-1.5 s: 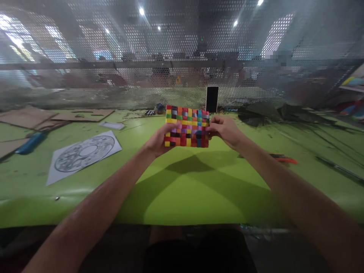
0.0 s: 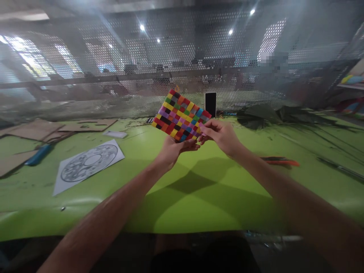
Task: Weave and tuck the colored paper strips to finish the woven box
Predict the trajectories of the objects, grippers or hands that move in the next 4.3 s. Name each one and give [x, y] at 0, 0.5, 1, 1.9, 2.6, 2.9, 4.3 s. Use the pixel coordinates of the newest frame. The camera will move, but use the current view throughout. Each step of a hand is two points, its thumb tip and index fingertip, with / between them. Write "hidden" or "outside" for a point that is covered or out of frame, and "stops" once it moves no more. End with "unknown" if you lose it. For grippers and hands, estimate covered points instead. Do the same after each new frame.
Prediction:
right hand: [197, 127]/[203, 133] [201, 132]/[207, 130] [199, 133]/[209, 133] [200, 134]/[197, 135] [200, 136]/[195, 132] [200, 135]/[196, 133] [198, 135]/[204, 142]

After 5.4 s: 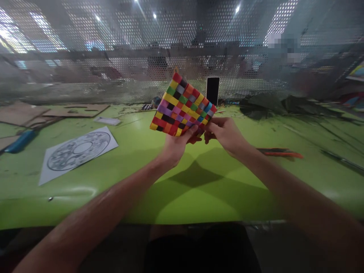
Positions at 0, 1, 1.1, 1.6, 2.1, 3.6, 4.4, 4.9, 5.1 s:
multicolored woven paper box: [182, 108] [180, 104] [180, 103] [178, 109] [181, 108] [193, 124] [186, 113] [188, 116] [189, 116]
left hand: [199, 125]/[194, 121] [198, 123]/[194, 119] [197, 122]/[193, 118] [193, 122]/[188, 118] [198, 124]/[193, 121] [204, 141]/[204, 133] [206, 132]/[201, 124] stops
right hand: [198, 123]/[203, 131] [196, 124]/[203, 130] [196, 122]/[204, 130] [199, 120]/[203, 131] [196, 125]/[205, 131] [204, 130]/[199, 132] [201, 125]/[200, 122] [198, 128]/[199, 129] [197, 124]/[201, 129]

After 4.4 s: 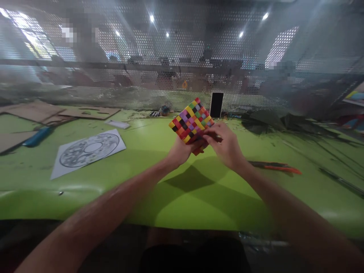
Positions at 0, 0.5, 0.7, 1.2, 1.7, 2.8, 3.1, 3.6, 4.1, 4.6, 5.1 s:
left hand: [209, 141]/[204, 134] [210, 142]/[206, 135] [210, 141]/[206, 133] [201, 131]/[197, 125] [201, 130]/[199, 130] [201, 131]/[200, 133] [202, 132]/[200, 134] [204, 131]/[202, 137] [197, 127]/[193, 125] [199, 130]/[196, 128] [197, 132]/[196, 130]
right hand: [205, 135]/[203, 132] [202, 138]/[202, 138] [201, 134]/[204, 138] [202, 133]/[202, 136] [204, 138]/[208, 141] [199, 134]/[205, 139] [202, 133]/[205, 139] [208, 135]/[209, 139] [199, 134]/[205, 138] [205, 139]/[207, 140] [203, 138]/[206, 141]

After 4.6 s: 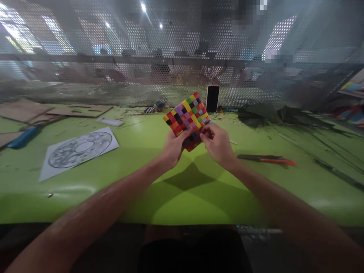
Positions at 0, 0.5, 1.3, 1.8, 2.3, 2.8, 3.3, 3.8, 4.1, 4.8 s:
multicolored woven paper box: [187, 120] [187, 122] [191, 123] [195, 123] [196, 123] [199, 124] [195, 121] [194, 126] [192, 128] [187, 126]
left hand: [195, 126]/[191, 123] [193, 127]/[191, 125] [194, 127]/[192, 125] [191, 125]/[189, 120] [192, 125]/[188, 125] [193, 128]/[191, 126] [189, 125]/[185, 124] [191, 131]/[187, 128] [194, 130]/[179, 115] [191, 128]/[176, 116]
right hand: [201, 134]/[203, 135] [199, 133]/[202, 136] [199, 129]/[202, 121] [202, 127]/[207, 120] [203, 125]/[204, 119] [202, 126]/[206, 118] [203, 126]/[204, 123] [200, 129]/[205, 122] [198, 131]/[201, 125] [200, 134]/[198, 128]

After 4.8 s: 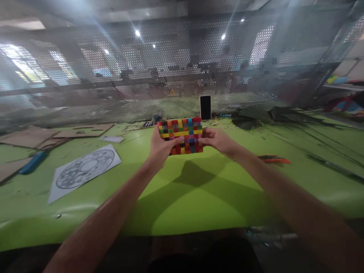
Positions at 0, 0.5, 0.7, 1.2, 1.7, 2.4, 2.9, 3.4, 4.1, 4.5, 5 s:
multicolored woven paper box: [182, 136] [184, 137] [184, 137] [187, 137] [188, 138] [192, 141] [191, 142] [193, 143] [188, 146] [179, 153] [183, 154]
left hand: [186, 137]/[172, 127] [187, 139]/[173, 126] [187, 139]/[173, 126] [182, 136]/[178, 130] [181, 136]/[182, 136] [182, 138]/[182, 142] [182, 140]/[183, 146] [183, 141]/[183, 146] [175, 133]/[178, 133] [177, 142]/[178, 137] [178, 141]/[178, 139]
right hand: [195, 142]/[193, 137] [196, 138]/[195, 137] [195, 138]/[195, 137] [199, 132]/[200, 137] [199, 134]/[202, 138] [200, 137]/[199, 133] [201, 138]/[199, 135] [201, 139]/[200, 136] [194, 149]/[187, 145] [193, 163]/[177, 161] [194, 156]/[182, 155]

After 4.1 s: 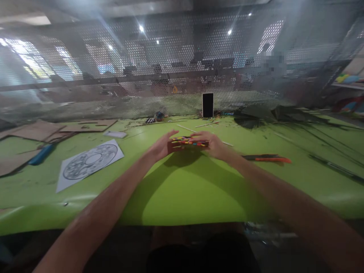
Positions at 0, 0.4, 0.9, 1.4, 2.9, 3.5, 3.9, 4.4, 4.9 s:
multicolored woven paper box: [189, 143] [180, 150] [183, 151] [187, 151] [187, 157] [187, 158] [189, 156] [190, 153] [190, 153]
left hand: [177, 131]/[179, 130] [178, 139]/[180, 134] [179, 138]/[179, 136] [182, 138]/[181, 137] [183, 137]/[175, 143] [183, 136]/[175, 144] [185, 135]/[176, 144] [188, 140]/[178, 149] [189, 141]/[179, 148]
right hand: [195, 146]/[188, 142] [194, 160]/[178, 158] [195, 153]/[183, 151] [203, 140]/[196, 134] [195, 147]/[193, 142] [193, 146]/[193, 143] [193, 144]/[195, 143] [193, 140]/[196, 145] [195, 140]/[198, 147]

